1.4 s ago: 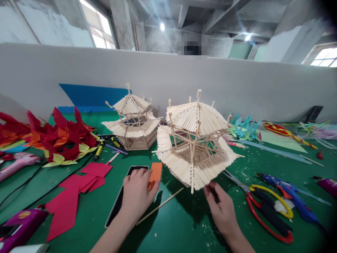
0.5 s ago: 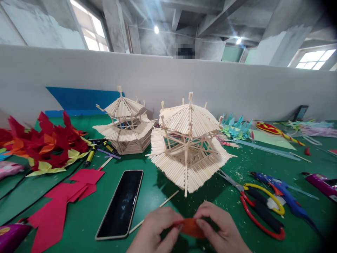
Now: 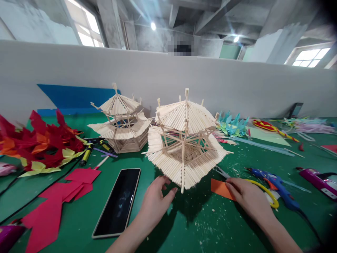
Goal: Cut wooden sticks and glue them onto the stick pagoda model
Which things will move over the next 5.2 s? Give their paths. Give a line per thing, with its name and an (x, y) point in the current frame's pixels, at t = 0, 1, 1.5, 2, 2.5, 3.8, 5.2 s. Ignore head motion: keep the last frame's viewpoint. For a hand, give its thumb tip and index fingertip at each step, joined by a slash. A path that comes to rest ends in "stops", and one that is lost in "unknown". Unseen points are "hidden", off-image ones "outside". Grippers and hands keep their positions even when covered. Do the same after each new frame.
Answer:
large wooden stick pagoda: (185, 143) (185, 143) (185, 144) (184, 144) (185, 145) (183, 135) (183, 135)
orange paper piece: (223, 189) (213, 197) (219, 199) stops
left hand: (172, 188)/(172, 186) (179, 193)/(180, 189) (176, 185)/(178, 176) (175, 184)/(181, 176) (170, 182)/(175, 177) (165, 159)/(165, 164) (165, 156)/(167, 159)
right hand: (228, 185)/(226, 185) (219, 190)/(215, 192) (211, 167)/(207, 158) (210, 166)/(206, 166) (212, 170)/(210, 174) (208, 155)/(205, 161) (210, 156)/(204, 158)

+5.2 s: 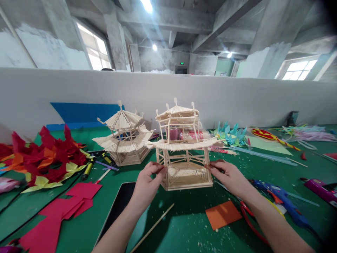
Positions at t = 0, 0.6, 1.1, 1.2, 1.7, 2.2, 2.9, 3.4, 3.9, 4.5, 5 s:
large wooden stick pagoda: (182, 148) (183, 147) (182, 146) (183, 146) (183, 146) (189, 156) stops
smaller wooden stick pagoda: (126, 138) (126, 138) (126, 138) (126, 138) (126, 138) (126, 138) (126, 138) (126, 138) (125, 135) (123, 130) (118, 136)
left hand: (166, 169)/(168, 172) (166, 170)/(168, 173) (166, 168)/(168, 172) (166, 167)/(168, 171) (165, 171)/(167, 174) (169, 191)/(174, 184) (131, 161)/(132, 159) (124, 149)/(126, 149) unknown
right hand: (210, 168)/(204, 169) (210, 169)/(204, 169) (210, 167)/(205, 170) (209, 167)/(205, 170) (210, 169)/(205, 171) (212, 188)/(211, 195) (227, 206)/(223, 195) (232, 210)/(228, 196) (233, 215)/(229, 200) (230, 213)/(228, 202) (228, 212)/(224, 201)

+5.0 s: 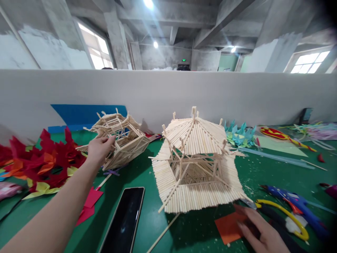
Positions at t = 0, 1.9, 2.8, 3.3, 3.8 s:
long wooden stick: (163, 234) (163, 234) (178, 221) (177, 224) (217, 227)
right hand: (241, 223)/(234, 210) (276, 215)/(272, 203) (265, 217)/(261, 206) (277, 220)/(272, 208) (268, 213)/(263, 208)

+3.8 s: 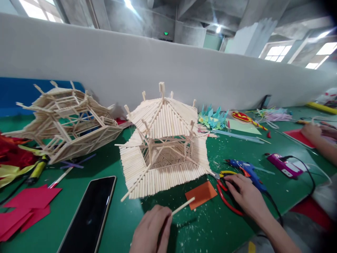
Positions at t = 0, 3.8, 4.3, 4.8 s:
long wooden stick: (176, 211) (167, 233) (169, 237) (170, 239)
red and yellow scissors: (223, 183) hidden outside (232, 227)
left hand: (171, 219)/(177, 215) (177, 232)/(182, 214) (176, 236)/(183, 221) (177, 238)/(185, 231)

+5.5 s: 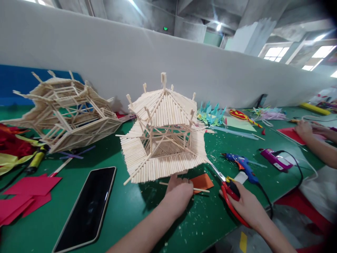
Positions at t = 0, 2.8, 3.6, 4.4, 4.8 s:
orange paper piece: (201, 183) (93, 191) (93, 191) (101, 183) (106, 173)
long wooden stick: (185, 187) hidden (145, 239) (91, 210) (90, 186)
red and yellow scissors: (228, 186) (219, 184) stops
right hand: (224, 190)/(226, 185) (213, 199)/(212, 182) (193, 202)/(189, 195) (162, 211)/(160, 206) (165, 210)/(163, 201)

